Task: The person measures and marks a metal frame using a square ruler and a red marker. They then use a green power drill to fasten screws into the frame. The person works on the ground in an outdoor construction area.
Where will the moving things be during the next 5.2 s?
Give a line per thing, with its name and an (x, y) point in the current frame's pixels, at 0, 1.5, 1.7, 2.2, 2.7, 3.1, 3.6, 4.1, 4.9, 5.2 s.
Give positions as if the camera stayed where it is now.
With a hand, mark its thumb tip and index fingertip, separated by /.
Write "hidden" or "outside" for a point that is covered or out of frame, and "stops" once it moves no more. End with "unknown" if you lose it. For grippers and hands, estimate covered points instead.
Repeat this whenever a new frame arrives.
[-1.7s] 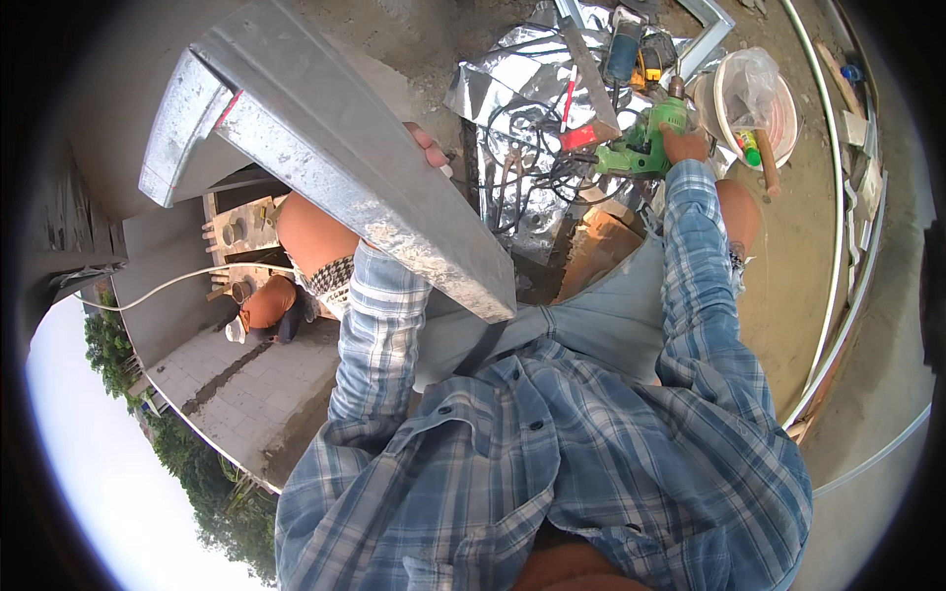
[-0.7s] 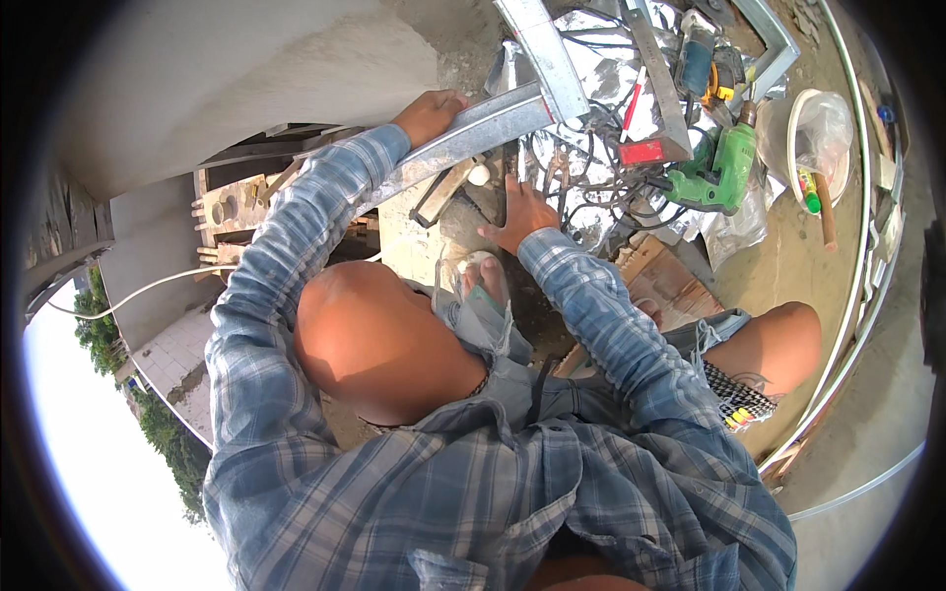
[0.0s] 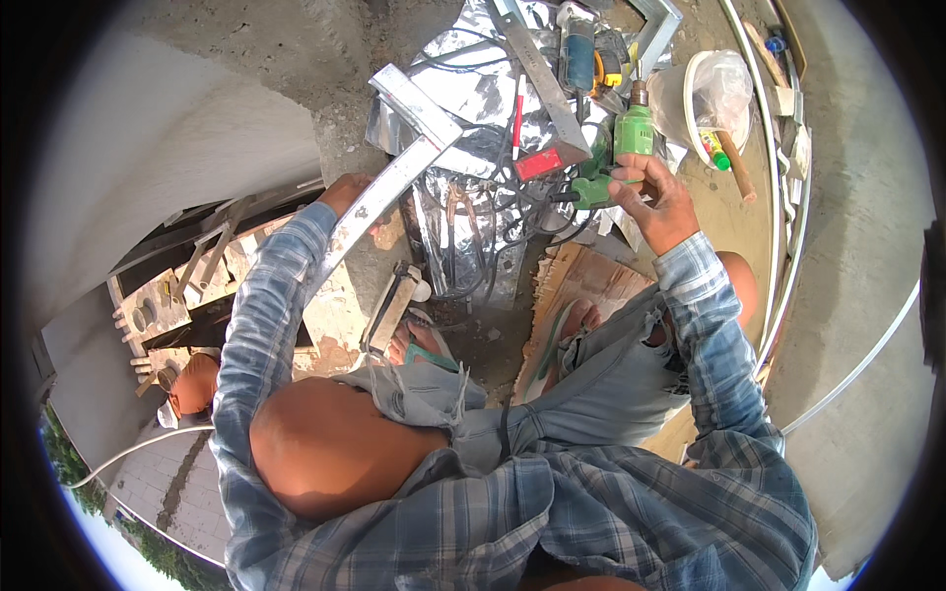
L-shaped metal frame: (393, 180) (415, 211) (415, 211) (415, 211) (370, 212) (388, 189) (350, 202) (360, 184) (376, 190) (375, 185)
green power drill: (630, 145) (693, 147) (611, 172) (583, 187) (623, 155) (643, 145) (608, 154) (547, 145) (460, 146) (431, 130)
small screw: hidden (389, 79) (390, 61) (375, 90) outside (437, 18) (405, 41) (361, 128) (330, 184) (318, 178)
left hand: (381, 184)/(384, 190) (369, 78)/(388, 79) (366, 59)/(388, 59) (372, 75)/(381, 76) (435, 218)/(421, 167) (375, 213)/(379, 180) (346, 228)/(334, 195) (377, 189)/(329, 148) (376, 149)/(373, 162) (365, 150)/(367, 144)
right hand: (624, 196)/(630, 171) (695, 234)/(669, 162) (635, 255)/(613, 191) (607, 266)/(594, 197) (668, 216)/(622, 168) (684, 199)/(631, 155) (660, 214)/(624, 168) (589, 194)/(598, 137) (494, 189)/(498, 101) (455, 162)/(459, 82)

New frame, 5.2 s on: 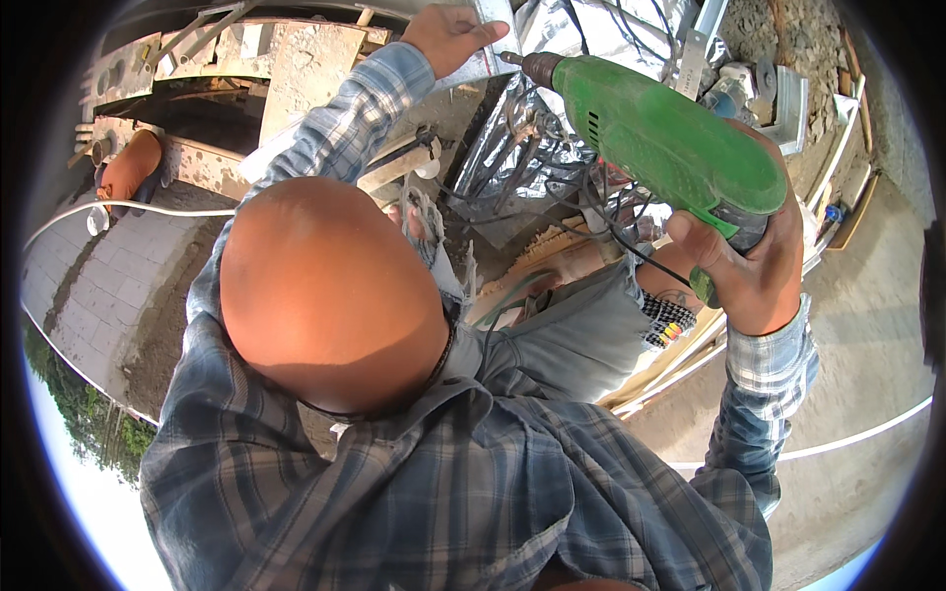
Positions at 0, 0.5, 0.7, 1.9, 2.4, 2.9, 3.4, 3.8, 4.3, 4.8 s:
green power drill: (665, 145) (669, 134) (665, 131) (605, 115) (608, 124) (602, 122) (600, 114) (603, 109) (602, 104) (603, 100)
left hand: (497, 32)/(495, 23) (497, 29)/(494, 20) (498, 29)/(494, 21) (497, 15)/(491, 24) stops
right hand: (680, 214)/(715, 135) (689, 207)/(724, 122) (685, 207)/(719, 114) (635, 194)/(625, 54) (661, 195)/(618, 48) (656, 195)/(613, 49) (659, 185)/(608, 38) (663, 182)/(606, 33) (661, 174)/(605, 26) (662, 170)/(602, 23)

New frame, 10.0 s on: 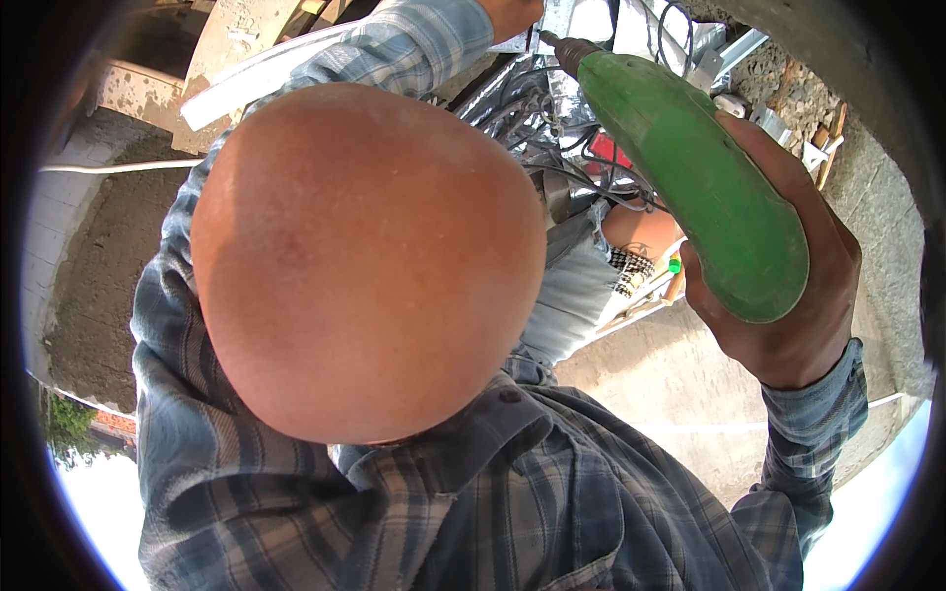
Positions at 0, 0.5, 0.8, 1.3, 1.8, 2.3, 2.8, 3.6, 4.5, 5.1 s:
L-shaped metal frame: (513, 43) (516, 46) (521, 45) (512, 27) (476, 4) (476, 10) outside (520, 95) stops
green power drill: (696, 177) (692, 159) (678, 160) (654, 156) (685, 156) (686, 298) (648, 328) (561, 336) (511, 304) (502, 307)
left hand: outside outside outside outside (375, 58)/(354, 28) (365, 43)/(346, 16) (360, 32)/(348, 4) (586, 249)/(560, 236) (535, 233)/(525, 245) (531, 237)/(521, 239)
right hand: (716, 237)/(732, 115) (713, 221)/(719, 101) (703, 220)/(711, 106) (682, 217)/(683, 116) (693, 215)/(738, 122) (670, 339)/(710, 304) (641, 364)/(651, 331) (559, 392)/(598, 371) (673, 163)/(673, 159) (697, 182)/(694, 179)

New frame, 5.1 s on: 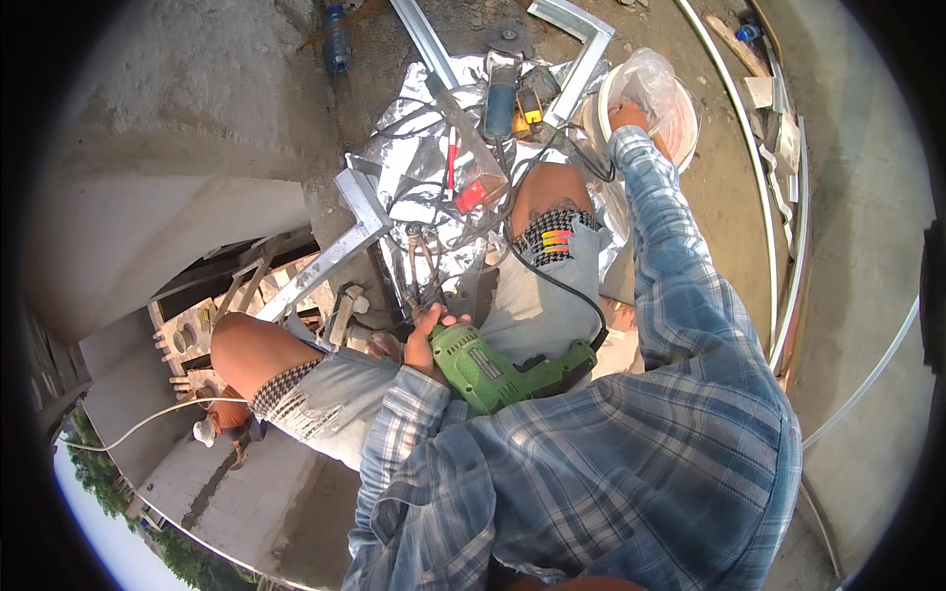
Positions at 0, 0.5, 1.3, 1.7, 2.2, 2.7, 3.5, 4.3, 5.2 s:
green power drill: (485, 369) (489, 365) (490, 377) (510, 351) (493, 339) (494, 341) (502, 341) (499, 368) (499, 383)
clear plastic bag: (653, 89) (623, 78) (621, 102) stops
small screw: hidden hidden hidden hidden hidden hidden hidden (465, 287) (377, 295)
left hand: (436, 306)/(442, 313) (440, 303)/(452, 314) (444, 352)/(457, 335) (461, 322)/(469, 313) (456, 314)/(466, 312) (459, 317)/(470, 311) (459, 312)/(468, 309) (442, 306)/(460, 297) (387, 297)/(398, 313)
right hand: (615, 105)/(618, 106) (624, 103)/(627, 91) (514, 398)/(509, 364) (474, 373)/(462, 321) (438, 486)/(441, 473) (467, 483)/(463, 476) (452, 491)/(452, 485) (468, 290)/(469, 282) (513, 421)/(484, 320)

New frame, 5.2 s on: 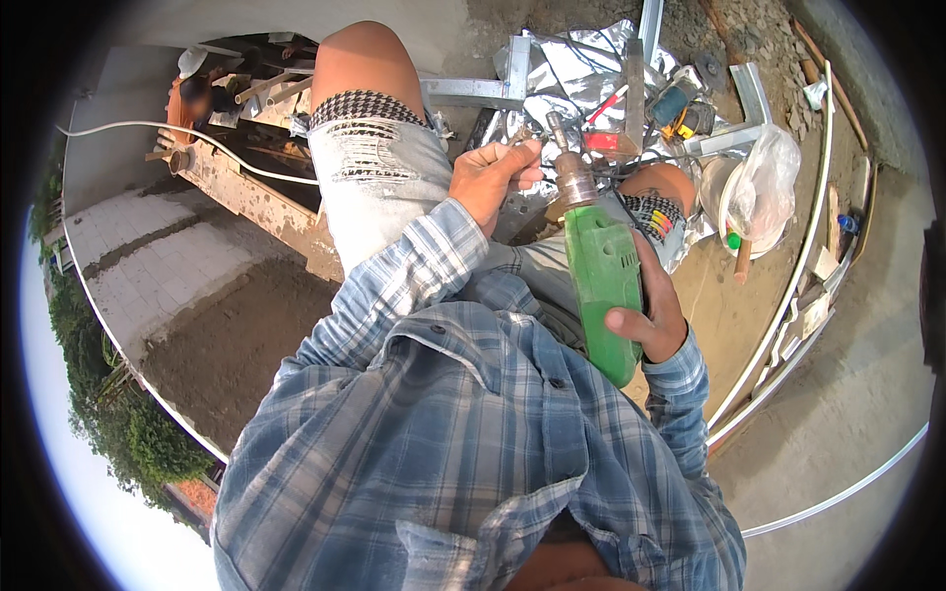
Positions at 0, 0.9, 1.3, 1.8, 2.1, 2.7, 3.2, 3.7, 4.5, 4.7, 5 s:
L-shaped metal frame: (466, 92) (466, 92) (466, 92) (466, 92) (466, 92) (432, 88) (423, 92) (419, 97) stops
green power drill: (603, 281) (593, 300) (600, 295) (600, 253) (643, 202) (663, 136) (559, 73) (535, 56) (510, 47) (503, 43) (501, 41)
small screw: (523, 137) (525, 132) (531, 130) (549, 76) (549, 60) (549, 31) (461, 58) (451, 58) (443, 52) stops
left hand: (532, 146)/(526, 167) (514, 116)/(534, 132) (532, 123)/(554, 134) (606, 137)/(617, 174) (608, 76)/(642, 122) (491, 101)/(497, 79) (493, 89)/(496, 65) (483, 95)/(483, 77) (484, 94)/(478, 80) (475, 95)/(476, 88) (477, 97)/(478, 93)
right hand: (611, 318)/(613, 225) (600, 340)/(603, 238) (605, 338)/(609, 236) (616, 308)/(640, 200) (614, 282)/(685, 196) (679, 187)/(692, 156) (571, 103)/(587, 66) (544, 73)/(558, 40) (522, 66)/(523, 31) (514, 63)/(511, 24) (504, 62)/(510, 23)

